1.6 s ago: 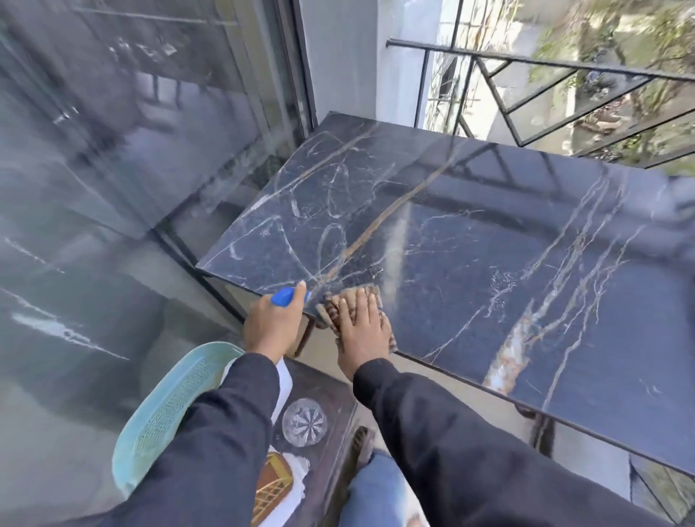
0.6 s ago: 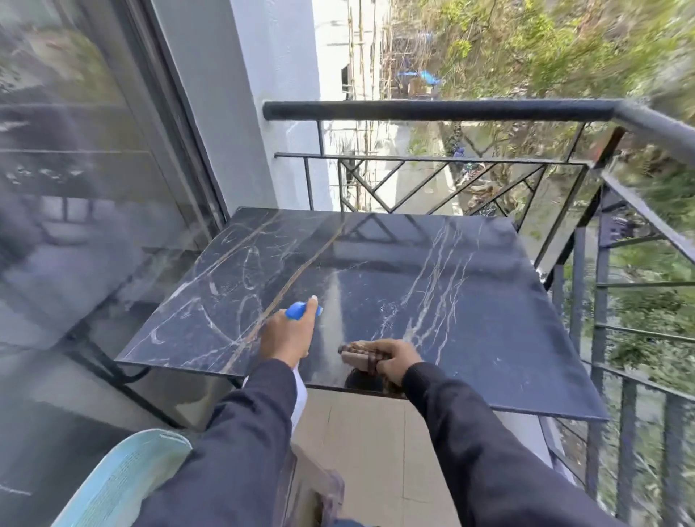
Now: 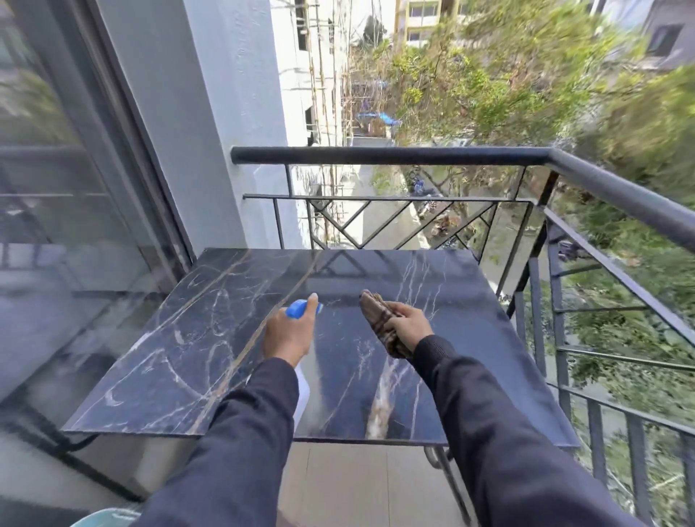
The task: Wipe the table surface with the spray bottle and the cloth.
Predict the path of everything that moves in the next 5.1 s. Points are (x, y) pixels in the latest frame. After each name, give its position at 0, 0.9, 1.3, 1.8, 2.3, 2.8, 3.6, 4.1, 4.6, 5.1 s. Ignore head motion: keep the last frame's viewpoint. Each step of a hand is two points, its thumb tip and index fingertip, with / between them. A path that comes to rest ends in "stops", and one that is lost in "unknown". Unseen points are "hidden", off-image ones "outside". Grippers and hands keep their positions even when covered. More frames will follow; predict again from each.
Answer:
white spray bottle with blue nozzle: (289, 367) (235, 305) (251, 275) (250, 270) (223, 267) (213, 269) stops
brown checked cloth: (382, 324) (327, 277) (329, 261) (320, 251) (313, 255) (312, 255) (271, 265) (290, 270) (246, 271) (294, 276)
left hand: (318, 291)/(313, 319) (255, 254)/(252, 275) (267, 233)/(269, 247) (263, 231)/(259, 251) (238, 232)/(235, 254) (225, 228)/(222, 246) (218, 228)/(221, 244) (212, 228)/(216, 242) (201, 229)/(205, 238) (213, 226)/(217, 245)
right hand: (389, 328)/(376, 308) (327, 276)/(327, 264) (328, 258)/(329, 252) (321, 248)/(321, 242) (315, 254)/(326, 240) (302, 260)/(324, 241) (271, 268)/(269, 253) (284, 274)/(296, 264) (247, 275)/(244, 257) (290, 282)/(295, 273)

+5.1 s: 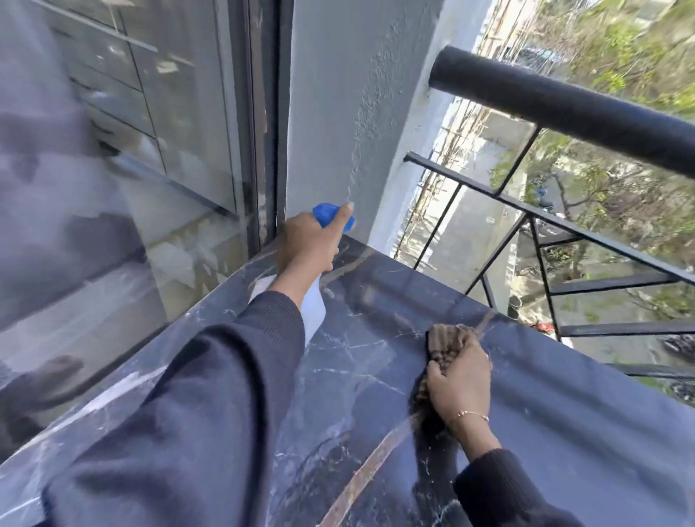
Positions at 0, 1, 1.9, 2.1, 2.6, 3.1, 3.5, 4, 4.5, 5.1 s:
white spray bottle with blue nozzle: (303, 287) (259, 373) (227, 345) (223, 341) (229, 344) (223, 344) (224, 347) (225, 352) (215, 358) (111, 498)
brown checked cloth: (446, 353) (434, 349) (421, 326) (369, 287) (391, 341) (353, 338) (322, 355) (411, 416) (273, 350) (377, 412)
left hand: (349, 197)/(337, 234) (349, 310)/(334, 335) (287, 251)/(282, 277) (282, 243)/(273, 270) (293, 250)/(278, 276) (282, 243)/(272, 271) (288, 249)/(273, 279) (289, 253)/(276, 278) (277, 244)/(267, 281) (241, 383)/(231, 406)
right hand: (437, 364)/(450, 345) (434, 358)/(437, 325) (419, 334)/(433, 308) (369, 297)/(381, 269) (385, 356)/(390, 318) (340, 353)/(373, 327) (328, 377)/(329, 332) (392, 431)/(420, 398) (277, 370)/(285, 319) (377, 432)/(386, 392)

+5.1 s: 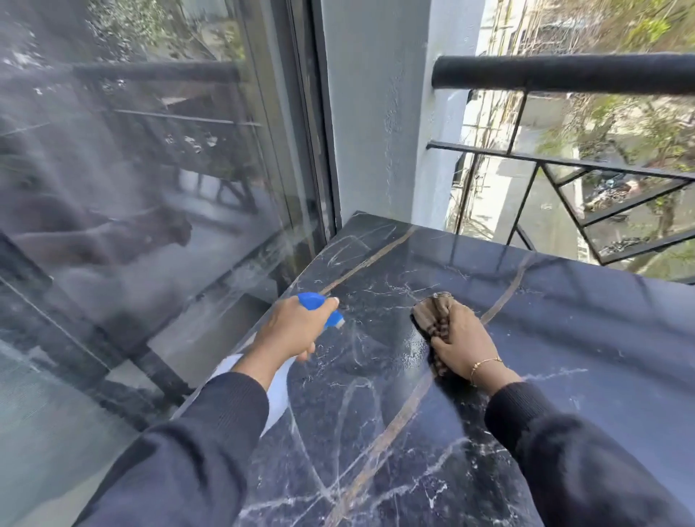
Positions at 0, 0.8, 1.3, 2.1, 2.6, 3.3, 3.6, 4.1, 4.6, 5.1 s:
white spray bottle with blue nozzle: (274, 369) (250, 352) (249, 353) (253, 353) (255, 355) (247, 406) outside outside (152, 481) (173, 515)
brown checked cloth: (435, 326) (352, 289) (414, 337) (312, 345) (401, 371) (407, 385) (433, 446) (430, 452) (340, 353) (340, 415)
left hand: (336, 296)/(331, 320) (276, 265)/(277, 289) (274, 261)/(277, 281) (285, 261)/(283, 283) (285, 261)/(289, 282) (298, 303)/(299, 327) (303, 406)/(299, 436) (240, 395)/(232, 434) (204, 360)/(198, 389) (220, 385)/(219, 412)
right hand: (438, 338)/(440, 312) (350, 299)/(357, 273) (412, 352)/(416, 316) (317, 361)/(315, 320) (391, 390)/(408, 360) (404, 400)/(405, 357) (429, 467)/(437, 414) (429, 471)/(438, 418) (335, 367)/(352, 332) (344, 436)/(343, 387)

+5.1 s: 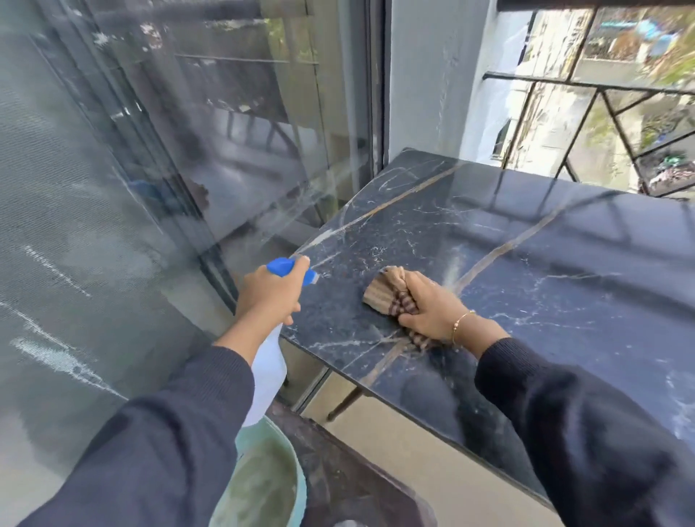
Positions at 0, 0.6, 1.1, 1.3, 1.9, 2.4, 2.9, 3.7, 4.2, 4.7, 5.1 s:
white spray bottle with blue nozzle: (268, 348) (219, 396) (190, 374) (203, 387) (210, 424) (194, 361) (285, 262) (370, 174) (363, 175) stops
brown checked cloth: (394, 301) (461, 341) (295, 299) (334, 323) (403, 376) (270, 313) (402, 215) (481, 154) (463, 165) (417, 164) (402, 154)
left hand: (303, 257)/(299, 282) (264, 293)/(262, 318) (225, 281)/(224, 312) (241, 287)/(242, 312) (245, 302)/(256, 321) (225, 260)/(231, 286) (310, 170)/(313, 200) (391, 121)/(388, 140) (373, 112)/(370, 131) stops
right hand: (399, 315)/(397, 280) (453, 353)/(461, 314) (298, 313)/(299, 276) (337, 338)/(335, 296) (398, 386)/(417, 356) (260, 319)/(267, 302) (390, 205)/(387, 210) (474, 143)/(474, 152) (457, 160)/(468, 154) (417, 166)/(425, 152) (403, 157)/(405, 147)

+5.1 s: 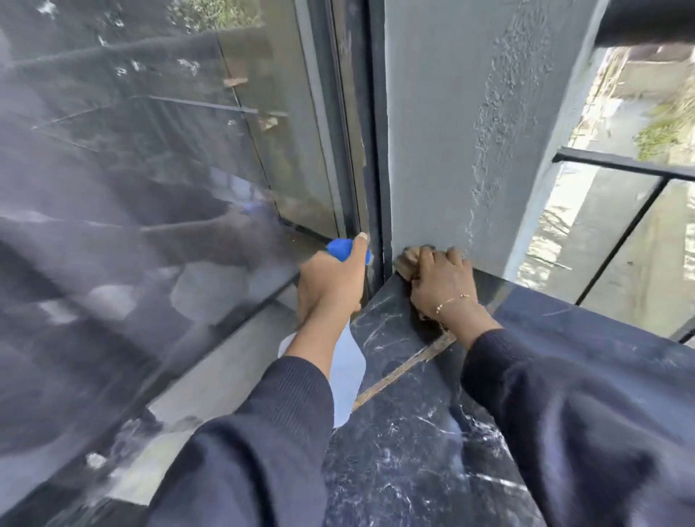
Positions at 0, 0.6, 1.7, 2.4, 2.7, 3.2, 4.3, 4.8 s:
white spray bottle with blue nozzle: (339, 342) (336, 342) (283, 447) (246, 442) (237, 442) (247, 440) (187, 484) outside
brown checked cloth: (417, 272) (386, 281) (446, 316) (396, 295) (346, 337) (349, 313) (365, 344) (359, 372)
left hand: (362, 230)/(356, 263) (359, 231)/(358, 266) (309, 308)/(320, 342) (255, 311)/(267, 344) (240, 312)/(255, 346) (256, 308)/(270, 337) (221, 338)/(236, 367) (153, 421)/(185, 439)
right hand: (419, 279)/(422, 258) (389, 286)/(392, 258) (447, 328)/(461, 297) (398, 306)/(410, 274) (353, 351)/(353, 315) (348, 325)/(356, 292) (366, 355)/(378, 325) (357, 388)/(377, 342)

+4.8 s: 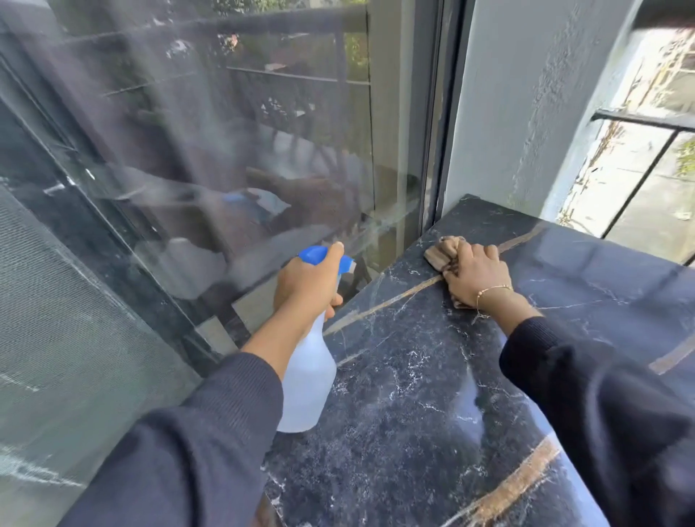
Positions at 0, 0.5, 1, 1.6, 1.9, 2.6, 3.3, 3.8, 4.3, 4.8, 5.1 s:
white spray bottle with blue nozzle: (309, 343) (297, 356) (300, 356) (295, 354) (299, 352) (302, 357) (290, 356) (190, 450) (142, 513) outside outside
brown checked cloth: (448, 261) (450, 263) (379, 276) (350, 297) (405, 266) (406, 267) (365, 300) (385, 305) (301, 344) (378, 289) (281, 398)
left hand: (340, 243)/(348, 266) (311, 253)/(326, 276) (314, 251)/(325, 276) (311, 250)/(324, 275) (313, 249)/(329, 273) (317, 251)/(331, 275) (305, 246)/(320, 274) (236, 320)/(247, 345) (202, 363)/(222, 389) (232, 378)/(232, 416) (219, 369)/(228, 407)
right hand: (448, 269)/(463, 241) (449, 269)/(464, 243) (383, 281)/(388, 249) (353, 301)/(359, 268) (404, 275)/(413, 251) (403, 276)/(416, 247) (372, 307)/(375, 270) (384, 319)/(399, 290) (306, 356)/(312, 316) (381, 298)/(391, 265) (297, 419)/(290, 368)

